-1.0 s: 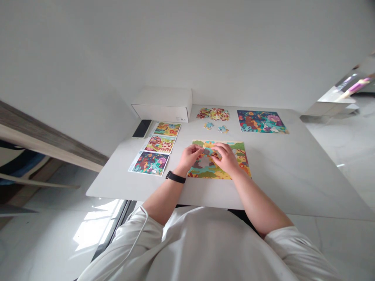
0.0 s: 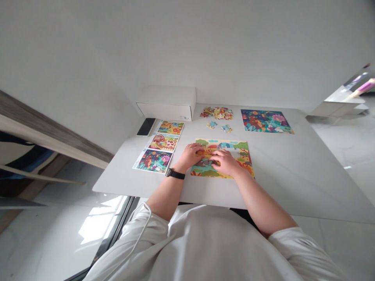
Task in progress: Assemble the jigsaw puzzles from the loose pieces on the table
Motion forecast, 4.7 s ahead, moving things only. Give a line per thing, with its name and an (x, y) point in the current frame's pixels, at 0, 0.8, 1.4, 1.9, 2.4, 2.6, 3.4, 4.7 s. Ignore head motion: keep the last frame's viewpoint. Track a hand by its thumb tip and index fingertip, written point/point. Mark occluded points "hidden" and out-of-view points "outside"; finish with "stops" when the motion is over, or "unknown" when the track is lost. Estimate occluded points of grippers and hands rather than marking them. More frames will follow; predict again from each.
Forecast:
light blue jigsaw piece: (227, 128) (227, 128) (227, 128) (227, 128) (225, 128) (226, 130) (226, 141) (236, 141)
left hand: (202, 156)/(204, 151) (206, 162)/(205, 150) (204, 157)/(205, 148) (196, 145)/(199, 142) (197, 145)/(199, 142) (197, 145)/(200, 142) (223, 142)/(217, 144) (216, 141)/(216, 141)
right hand: (212, 164)/(208, 161) (212, 162)/(210, 164) (212, 160)/(211, 163) (231, 133)/(233, 131) (227, 133)/(230, 127) unknown

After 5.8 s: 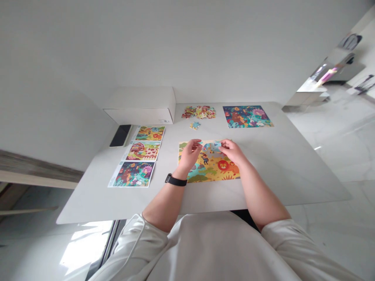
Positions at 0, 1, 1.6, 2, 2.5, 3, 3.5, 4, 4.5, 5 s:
light blue jigsaw piece: (216, 147) (229, 142) (218, 149) (214, 149) (215, 150) (217, 151) (226, 148) (223, 150) stops
left hand: (202, 147)/(201, 142) (204, 155)/(206, 146) (208, 157)/(208, 146) (210, 155)/(211, 148) (212, 154)/(210, 150) (213, 160)/(215, 153) (218, 155)/(221, 151) (218, 156)/(220, 153) stops
right hand: (217, 148)/(219, 145) (230, 144)/(232, 141) (221, 148)/(220, 146) (217, 151)/(212, 149) (219, 149)/(217, 148) (219, 149)/(217, 149) (228, 144)/(226, 144) (226, 148)/(223, 148) (226, 153)/(223, 149) (225, 154)/(223, 150)

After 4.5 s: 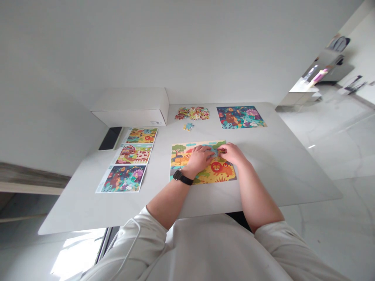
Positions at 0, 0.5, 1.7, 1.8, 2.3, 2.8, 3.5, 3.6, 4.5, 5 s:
blue and yellow jigsaw piece: (188, 126) (188, 126) (188, 126) (188, 126) (188, 126) (188, 127) (206, 145) (206, 144) (204, 149) (204, 150)
left hand: (211, 158)/(215, 156) (211, 158)/(214, 156) (182, 148)/(186, 144) (174, 146)/(177, 143) (169, 144)/(172, 140) (169, 142)/(172, 139) (177, 139)/(178, 138) (185, 140)/(185, 139) (196, 150)/(196, 153) (195, 156)/(198, 152)
right hand: (220, 155)/(217, 151) (220, 155)/(217, 151) (218, 155)/(217, 152) (217, 155)/(217, 152) (195, 130)/(197, 128) (191, 132)/(193, 127) (210, 144)/(213, 142) (209, 144)/(213, 143) (208, 148)/(209, 145) (209, 151)/(207, 149)

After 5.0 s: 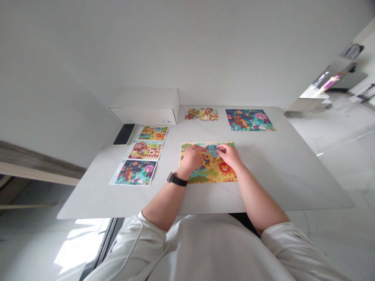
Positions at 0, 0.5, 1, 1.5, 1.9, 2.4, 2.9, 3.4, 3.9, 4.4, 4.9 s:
yellow safari animal puzzle: (209, 162) (209, 162) (209, 162) (209, 162) (209, 162) (209, 162) (223, 162) (257, 151) (258, 143) (257, 140) (259, 139)
left hand: (203, 155)/(206, 151) (206, 158)/(208, 155) (207, 159)/(209, 156) (207, 160)/(209, 156) (207, 163)/(208, 159) (187, 174)/(191, 161) (200, 179)/(204, 166) (240, 168)/(240, 156) (242, 159)/(241, 148) (227, 134)/(226, 134) (175, 132)/(172, 133)
right hand: (217, 151)/(216, 149) (217, 151)/(214, 149) (217, 155)/(214, 152) (216, 156)/(214, 153) (215, 157)/(214, 152) (213, 165)/(210, 156) (225, 170)/(226, 164) (257, 158)/(260, 153) (258, 151)/(260, 146) (258, 148)/(261, 143) (252, 142)/(253, 137)

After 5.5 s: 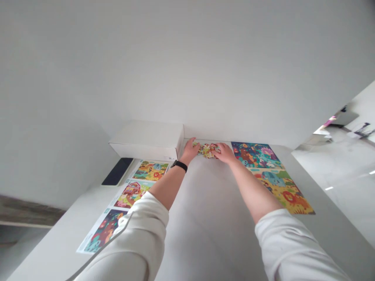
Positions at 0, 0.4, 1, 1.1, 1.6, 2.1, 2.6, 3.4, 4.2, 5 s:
pile of loose jigsaw pieces: (207, 150) (206, 151) (204, 164) (205, 170) (204, 181) (204, 179) (203, 171) stops
left hand: (199, 144)/(195, 138) (203, 149)/(202, 143) (203, 164)/(204, 157) (203, 170)/(204, 162) (203, 183)/(203, 173) (201, 190)/(201, 171) (200, 177)/(199, 164) (200, 205)/(204, 198) stops
right hand: (213, 152)/(214, 145) (205, 151)/(206, 145) (206, 166)/(205, 157) (206, 172)/(205, 162) (206, 183)/(204, 173) (207, 193)/(206, 173) (207, 181)/(206, 165) (219, 182)/(219, 176) (222, 183)/(222, 180) (218, 184)/(220, 179)

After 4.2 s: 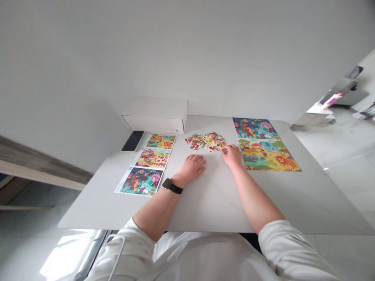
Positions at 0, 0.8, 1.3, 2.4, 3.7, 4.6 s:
red and yellow jigsaw piece: (224, 150) (222, 151) (222, 150) (211, 158) (229, 169) (227, 171)
left hand: (204, 168)/(206, 163) (203, 168)/(206, 163) (203, 167)/(206, 162) (209, 161)/(205, 163) (216, 177)/(220, 170) (221, 181)/(224, 171)
right hand: (223, 151)/(222, 150) (219, 152)/(221, 148) (221, 153)/(223, 145) (214, 161)/(214, 157) (231, 171)/(231, 168) (229, 171)/(229, 167)

